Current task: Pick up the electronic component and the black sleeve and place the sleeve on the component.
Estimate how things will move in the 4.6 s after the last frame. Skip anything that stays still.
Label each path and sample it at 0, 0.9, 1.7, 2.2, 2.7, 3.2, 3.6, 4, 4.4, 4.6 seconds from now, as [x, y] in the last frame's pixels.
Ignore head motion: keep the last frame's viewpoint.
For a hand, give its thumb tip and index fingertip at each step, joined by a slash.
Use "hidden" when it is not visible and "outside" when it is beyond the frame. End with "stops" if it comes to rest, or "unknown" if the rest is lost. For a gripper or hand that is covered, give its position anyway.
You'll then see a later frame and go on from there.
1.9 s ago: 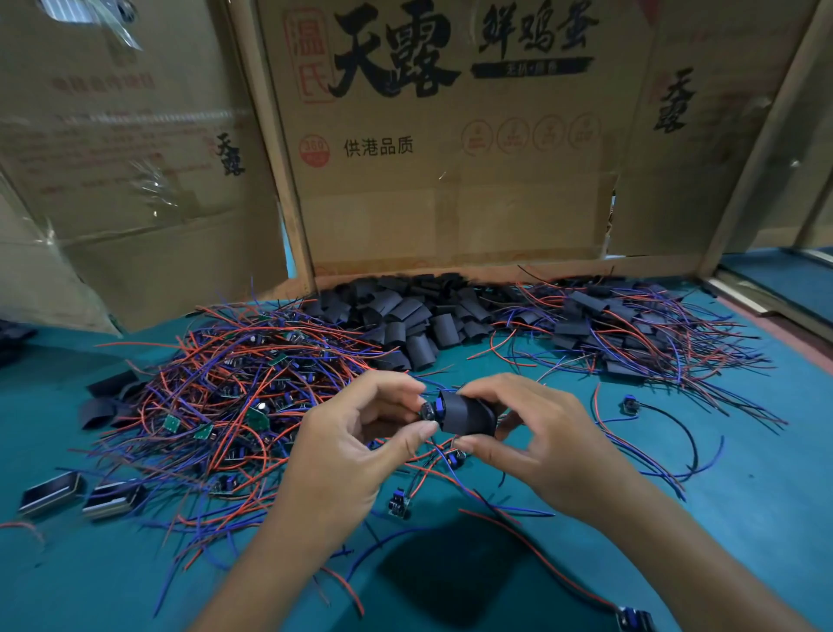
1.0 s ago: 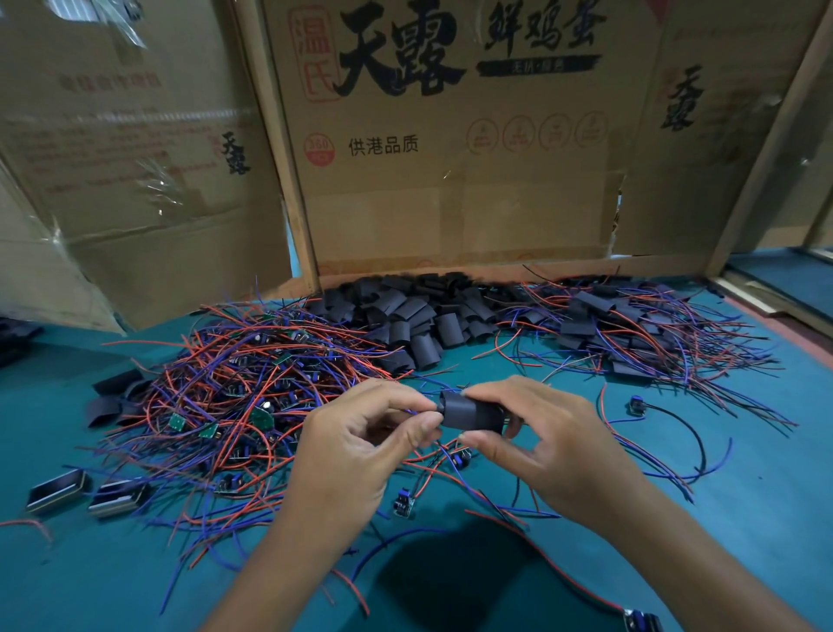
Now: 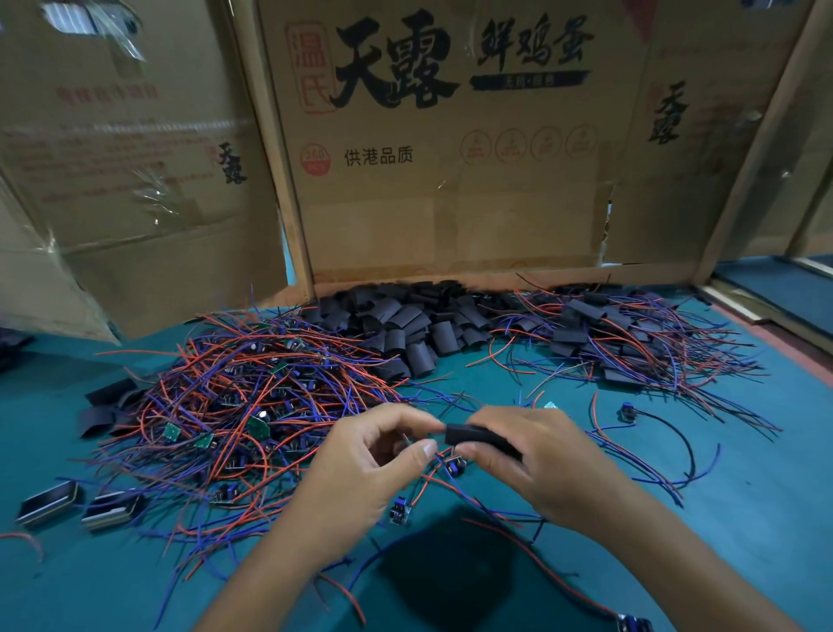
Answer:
black sleeve: hidden hidden [426, 438] [457, 443] [491, 432] [503, 403] [494, 405] [496, 395] [482, 409] [480, 410]
small circuit board with wires: hidden hidden hidden hidden hidden hidden [304, 276] [343, 345] [353, 377] [338, 370]
left hand: [437, 442]/[443, 433] [328, 405]/[325, 413] [453, 463]/[439, 412] [461, 467]/[449, 435] [300, 346]/[293, 348] [303, 353]/[302, 341] [308, 286]/[300, 280] [338, 340]/[366, 340] [342, 366]/[373, 363] [327, 359]/[359, 355]
right hand: [462, 444]/[470, 447] [426, 323]/[441, 321] [424, 434]/[432, 465] [431, 458]/[424, 424] [488, 399]/[452, 410] [485, 395]/[463, 387] [472, 416]/[467, 387] [476, 402]/[478, 381] [463, 421]/[466, 406] [463, 426]/[462, 409]

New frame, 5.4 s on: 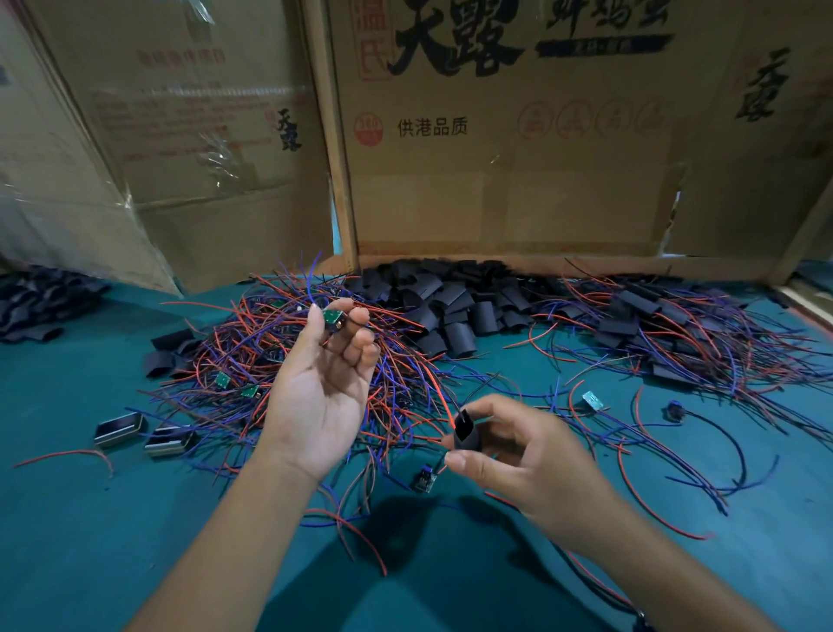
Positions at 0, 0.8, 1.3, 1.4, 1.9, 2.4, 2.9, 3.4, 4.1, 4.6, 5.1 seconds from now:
black sleeve: [467, 431] [486, 417] [501, 411] [503, 407] [498, 404] [498, 408] [497, 415] [495, 429] [518, 393] hidden hidden
small circuit board with wires: [333, 318] [345, 322] [389, 338] [390, 339] [471, 391] [472, 393] [477, 410] [485, 423] [516, 390] hidden hidden
left hand: [321, 309]/[354, 304] [331, 310]/[363, 312] [377, 329]/[409, 329] [377, 329]/[410, 328] [485, 400]/[469, 383] [481, 404]/[466, 390] [481, 404]/[471, 399] [476, 401]/[467, 405] [461, 385]/[459, 399] [444, 401]/[432, 412] [422, 390]/[407, 404]
right hand: [447, 460]/[453, 430] [457, 432]/[482, 421] [478, 427]/[494, 404] [480, 424]/[496, 402] [475, 421]/[486, 399] [476, 424]/[479, 383] [477, 414]/[461, 394] [488, 408]/[481, 426] [515, 396]/[508, 386] [623, 261]/[653, 266] [411, 350]/[444, 343]

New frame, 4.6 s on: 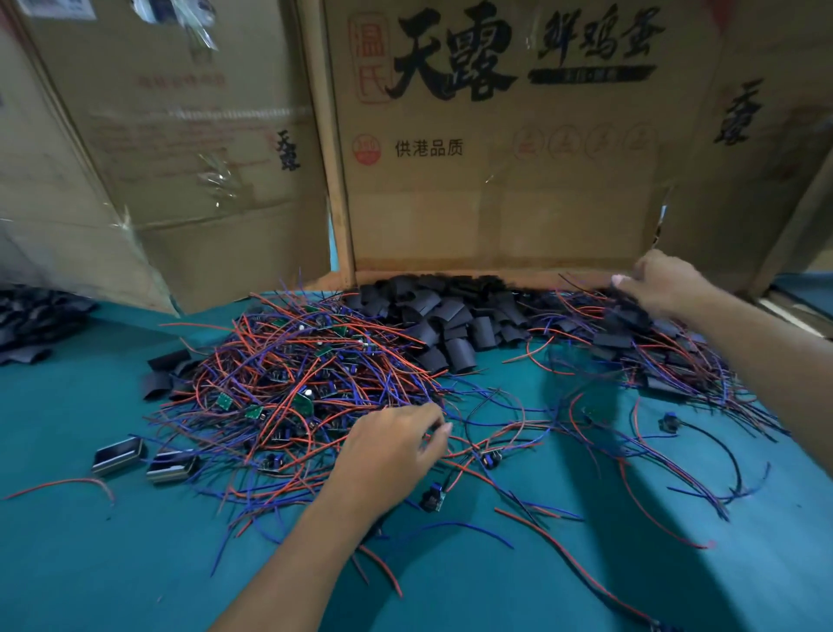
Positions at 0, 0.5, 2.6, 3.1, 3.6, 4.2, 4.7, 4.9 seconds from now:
black sleeve: hidden hidden hidden hidden hidden [528, 390] [524, 396] [517, 404]
left hand: [452, 419]/[440, 430] [430, 409]/[415, 422] unknown
right hand: [616, 277]/[644, 281] [413, 366]/[446, 359] unknown

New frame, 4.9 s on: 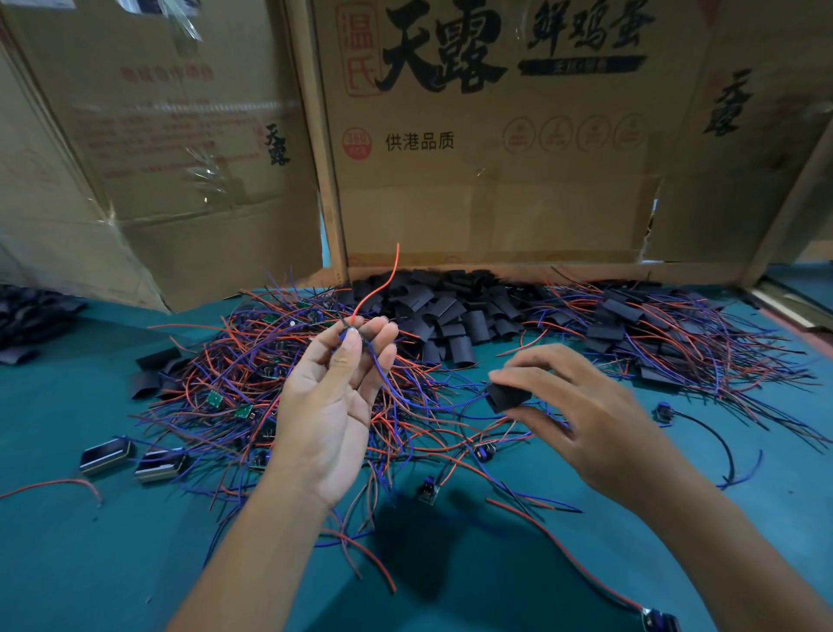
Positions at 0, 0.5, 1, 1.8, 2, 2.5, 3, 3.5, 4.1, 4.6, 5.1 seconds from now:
black sleeve: [509, 395] [493, 421] [487, 427] [489, 394] [493, 391] [486, 396] [487, 395] [483, 414] [610, 245] hidden hidden
small circuit board with wires: [351, 334] [339, 330] [334, 329] [445, 389] [458, 392] [465, 389] [467, 391] [466, 407] [605, 244] hidden hidden
left hand: [351, 335]/[361, 321] [341, 333]/[347, 320] [335, 329]/[341, 318] [459, 388]/[445, 382] [454, 389]/[450, 383] [472, 387]/[459, 381] [467, 398]/[461, 389] [478, 416]/[454, 401] [429, 391]/[424, 398] [431, 406]/[421, 415] [454, 415]/[432, 373]
right hand: [512, 412]/[496, 378] [498, 438]/[479, 405] [488, 449]/[471, 407] [485, 407]/[494, 386] [489, 409]/[496, 379] [475, 414]/[474, 380] [482, 411]/[478, 377] [476, 426]/[466, 395] [606, 248]/[607, 244] [432, 325]/[462, 315] [449, 356]/[452, 339]

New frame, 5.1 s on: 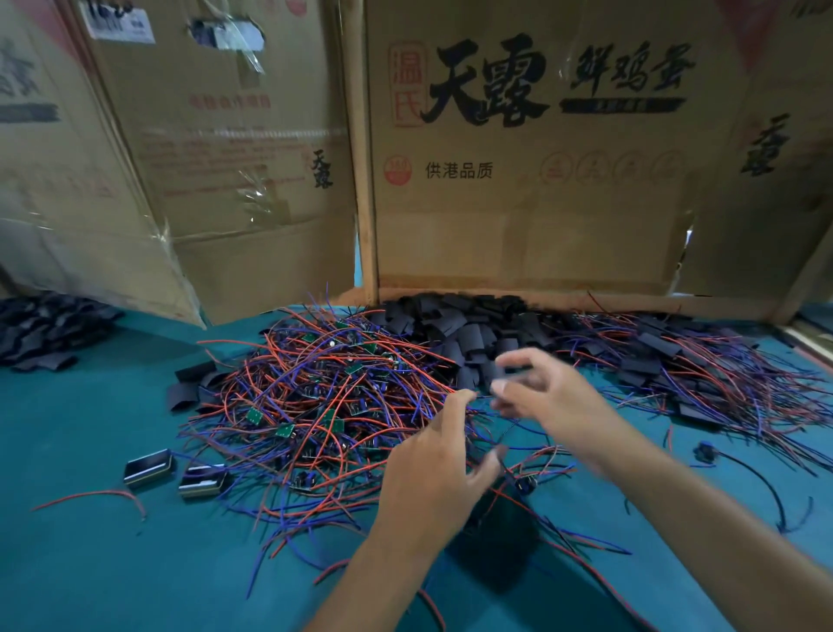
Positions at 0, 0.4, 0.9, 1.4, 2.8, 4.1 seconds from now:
black sleeve: [496, 375] [513, 445] [566, 425] [553, 428] [528, 470] [552, 438]
small circuit board with wires: hidden hidden hidden [362, 346] [373, 350] [514, 417]
left hand: [504, 447]/[480, 402] [526, 461]/[518, 434] [375, 360]/[378, 362] [374, 348]/[355, 347] [372, 351]/[387, 351] [520, 425]/[502, 412]
right hand: [495, 385]/[495, 368] [522, 457]/[507, 438] [550, 434]/[537, 418] [537, 442]/[531, 431] [502, 494]/[515, 458] [529, 454]/[536, 423]

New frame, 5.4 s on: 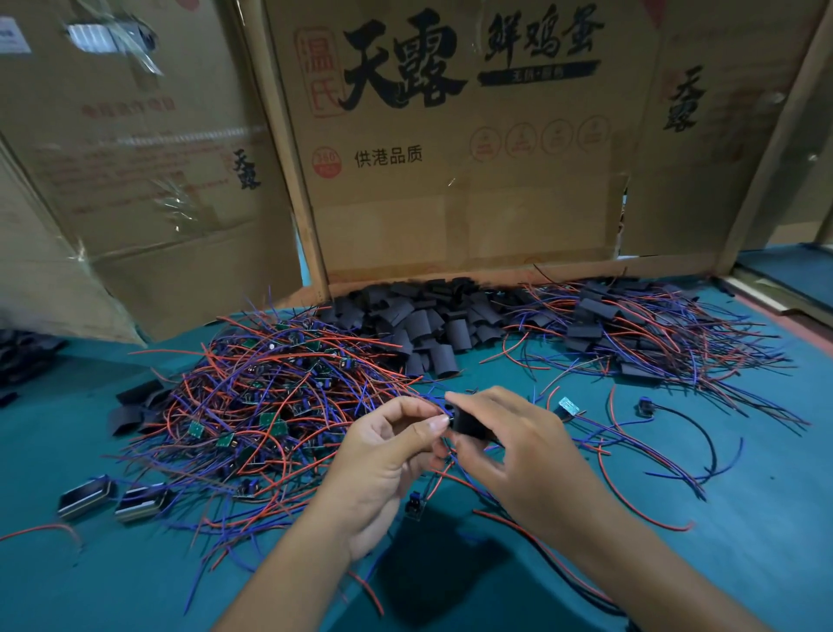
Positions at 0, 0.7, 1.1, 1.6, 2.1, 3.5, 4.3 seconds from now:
black sleeve: [474, 421] [457, 428] [542, 339] hidden hidden hidden hidden
small circuit board with wires: [450, 416] [442, 424] [534, 336] hidden hidden hidden hidden
left hand: [452, 427]/[445, 418] [452, 432]/[450, 421] [428, 434]/[427, 441] [391, 406]/[394, 415] [384, 408]/[387, 411] [355, 362]/[352, 347] [322, 292]/[316, 292]
right hand: [455, 439]/[442, 401] [449, 442]/[433, 406] [525, 342]/[518, 337] [506, 298]/[533, 302] [427, 321]/[435, 333] [459, 408]/[449, 414] [462, 407]/[456, 413]

